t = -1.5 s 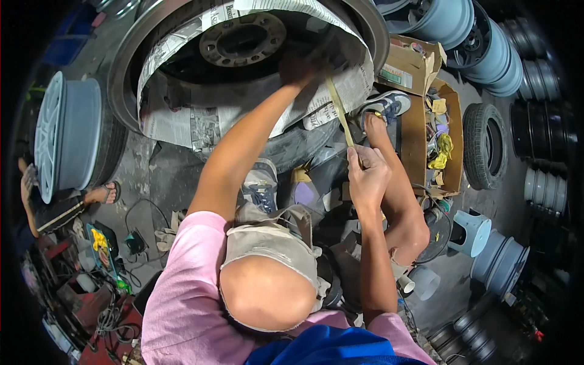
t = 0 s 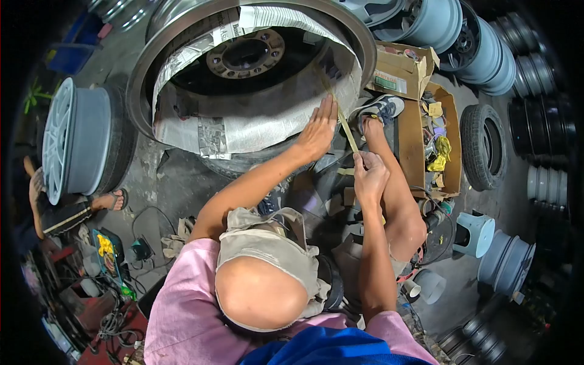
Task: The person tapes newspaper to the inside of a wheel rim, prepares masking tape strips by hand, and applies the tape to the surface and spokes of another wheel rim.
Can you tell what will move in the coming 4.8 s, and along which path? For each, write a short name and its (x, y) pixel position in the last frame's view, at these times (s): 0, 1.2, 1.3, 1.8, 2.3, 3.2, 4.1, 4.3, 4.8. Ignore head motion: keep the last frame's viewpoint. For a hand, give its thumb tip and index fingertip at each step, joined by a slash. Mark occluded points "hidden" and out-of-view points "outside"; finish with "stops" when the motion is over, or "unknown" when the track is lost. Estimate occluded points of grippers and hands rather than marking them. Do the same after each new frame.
masking tape strip: (342, 119) (341, 116) (340, 115) (337, 110) (344, 117) (338, 106) stops
masking tape strip: hidden hidden hidden hidden hidden (356, 175) (352, 184) (341, 184) (286, 159)
left hand: (325, 134)/(334, 101) (334, 121)/(326, 123) (334, 116)/(328, 114) (341, 120)/(337, 115) (345, 123)/(347, 117) (351, 156)/(360, 151) (346, 177)/(340, 169) (334, 180)/(328, 178) (267, 125)/(260, 127)
right hand: (357, 155)/(359, 153) (357, 159)/(364, 158) (358, 149)/(375, 140) (347, 125)/(348, 125) (349, 128)/(353, 127) (323, 194)/(328, 190) (363, 175)/(348, 171) (352, 180)/(340, 172) (310, 197)/(305, 192)

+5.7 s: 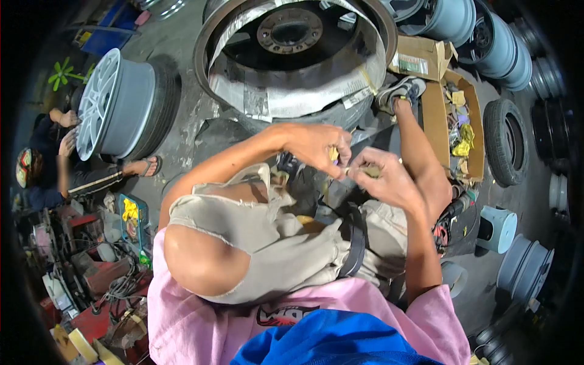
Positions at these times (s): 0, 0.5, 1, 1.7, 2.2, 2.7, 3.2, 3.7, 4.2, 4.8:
masking tape strip: (348, 171) (345, 212) (317, 167) (321, 178) (307, 125) (274, 84) (244, 93) (245, 92) (242, 102) (243, 99)
left hand: (340, 177)/(337, 166) (344, 198)/(327, 194) (325, 133)/(322, 143) (330, 163)/(333, 108) (303, 97)/(301, 54) (267, 63)/(264, 42) (247, 75)/(267, 57) (248, 71)/(264, 52) (245, 94)/(244, 85) (238, 90)/(243, 78)
right hand: (356, 175)/(357, 169) (352, 198)/(360, 190) (401, 238)/(412, 242) (448, 206)/(461, 191) (317, 169)/(325, 145) (278, 98)/(276, 112) (241, 105)/(245, 112) (241, 107)/(242, 117) stops

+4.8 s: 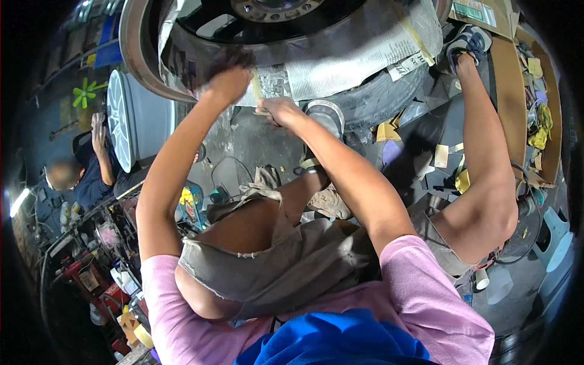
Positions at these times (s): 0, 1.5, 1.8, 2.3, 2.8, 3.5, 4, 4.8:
crumpled masking tape scraps: hidden (325, 143) (334, 200) (335, 222) (311, 244) (269, 295) (262, 333) (315, 342)
short masking tape piece: hidden hidden hidden (412, 286) (395, 323) (372, 363) (347, 357) (358, 333)
left hand: (249, 76)/(251, 59) (303, 155)/(305, 153) (335, 239)/(369, 170) (354, 258)/(318, 196) (320, 261)/(334, 232) (329, 327)/(349, 298) outside/(355, 338) (333, 350)/(324, 336)
right hand: (258, 100)/(258, 111) (343, 171)/(353, 134) (359, 204)/(366, 172) (426, 295)/(434, 272) (430, 335)/(429, 327) outside/(398, 363) (356, 357)/outside (358, 326)/(378, 291)

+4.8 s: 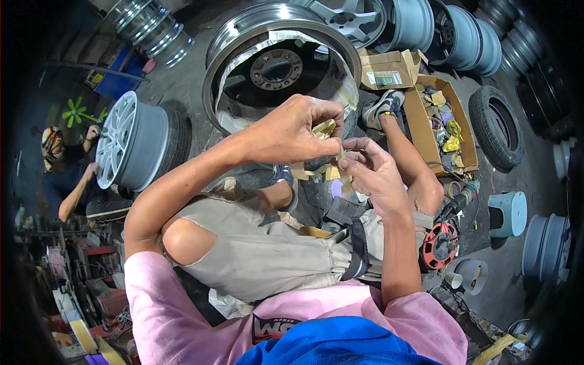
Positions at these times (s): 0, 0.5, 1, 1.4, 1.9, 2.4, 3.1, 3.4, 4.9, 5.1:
crumpled masking tape scraps: (323, 130) (295, 93) (316, 126) (300, 117) (287, 110) (273, 69) (284, 169) (292, 174) (297, 135) (291, 137)
short masking tape piece: (345, 169) (346, 129) (342, 140) (367, 140) (345, 156) (327, 151) (352, 168) (331, 152) (313, 119) (310, 120)
left hand: (334, 146)/(326, 140) (314, 101)/(309, 104) (331, 135)/(326, 123) (341, 199)/(354, 181) (305, 86)/(314, 78) (270, 47)/(269, 53) (293, 152)/(301, 157) (301, 165)/(294, 169) (306, 117)/(306, 125) (305, 115)/(307, 124)
right hand: (342, 161)/(344, 147) (362, 152)/(357, 152) (364, 144)/(344, 157) (359, 150)/(345, 153) (353, 164)/(353, 159) (332, 147)/(329, 144) (350, 168)/(349, 169) (328, 145)/(325, 145) (317, 112)/(317, 109) (312, 114)/(313, 112)

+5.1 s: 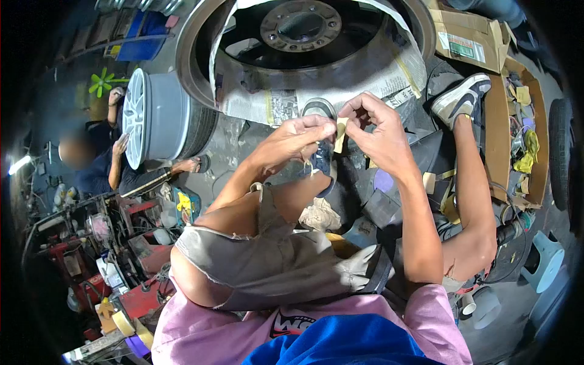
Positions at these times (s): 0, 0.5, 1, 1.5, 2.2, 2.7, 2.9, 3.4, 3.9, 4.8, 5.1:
crumpled masking tape scraps: (308, 160) (281, 155) (277, 161) (278, 168) stops
short masking tape piece: (340, 134) (308, 138) (293, 147) (345, 109) hidden hidden hidden (241, 10) (257, 7) hidden hidden
left hand: (332, 125)/(337, 134) (295, 123)/(296, 143) (295, 129)/(294, 152) (299, 137)/(277, 166) stops
right hand: (345, 121)/(347, 116) (319, 150)/(322, 141) (310, 151)/(308, 134) (345, 104)/(341, 104) outside (270, 1)/outside (264, 4)/outside (250, 5)/(260, 2) (262, 19)/(267, 15) (249, 1)/(255, 4) outside

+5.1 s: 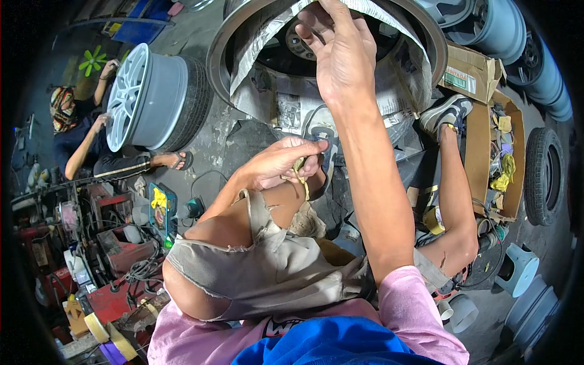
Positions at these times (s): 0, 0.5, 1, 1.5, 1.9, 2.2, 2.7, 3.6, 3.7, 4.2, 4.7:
chrome wheel rim lined with newspaper: (324, 47) (324, 47) (324, 47) (324, 47) (324, 47) (324, 47) (324, 47) (324, 47) (324, 47) (335, 42) (364, 98)
crumpled masking tape scraps: (299, 168) (300, 167) (295, 144) (322, 130) (268, 157) (288, 147) hidden hidden hidden hidden hidden
left hand: (320, 146)/(315, 163) (319, 145)/(308, 163) (297, 108)/(310, 114) (307, 112)/(322, 104) (277, 107)/(286, 106) (296, 129)/(310, 109) (265, 97)/(319, 96) (200, 110)/(198, 114) (179, 54)/(177, 62) outside outside
right hand: outside/(329, 2) outside/(331, 1) (329, 55)/(333, 59) (315, 124)/(320, 119) (289, 172)/(287, 160) (313, 120)/(322, 108) (264, 137)/(279, 87) (365, 179)/(366, 176) (368, 191)/(369, 189) (360, 191)/(361, 190) (472, 177)/(464, 173)

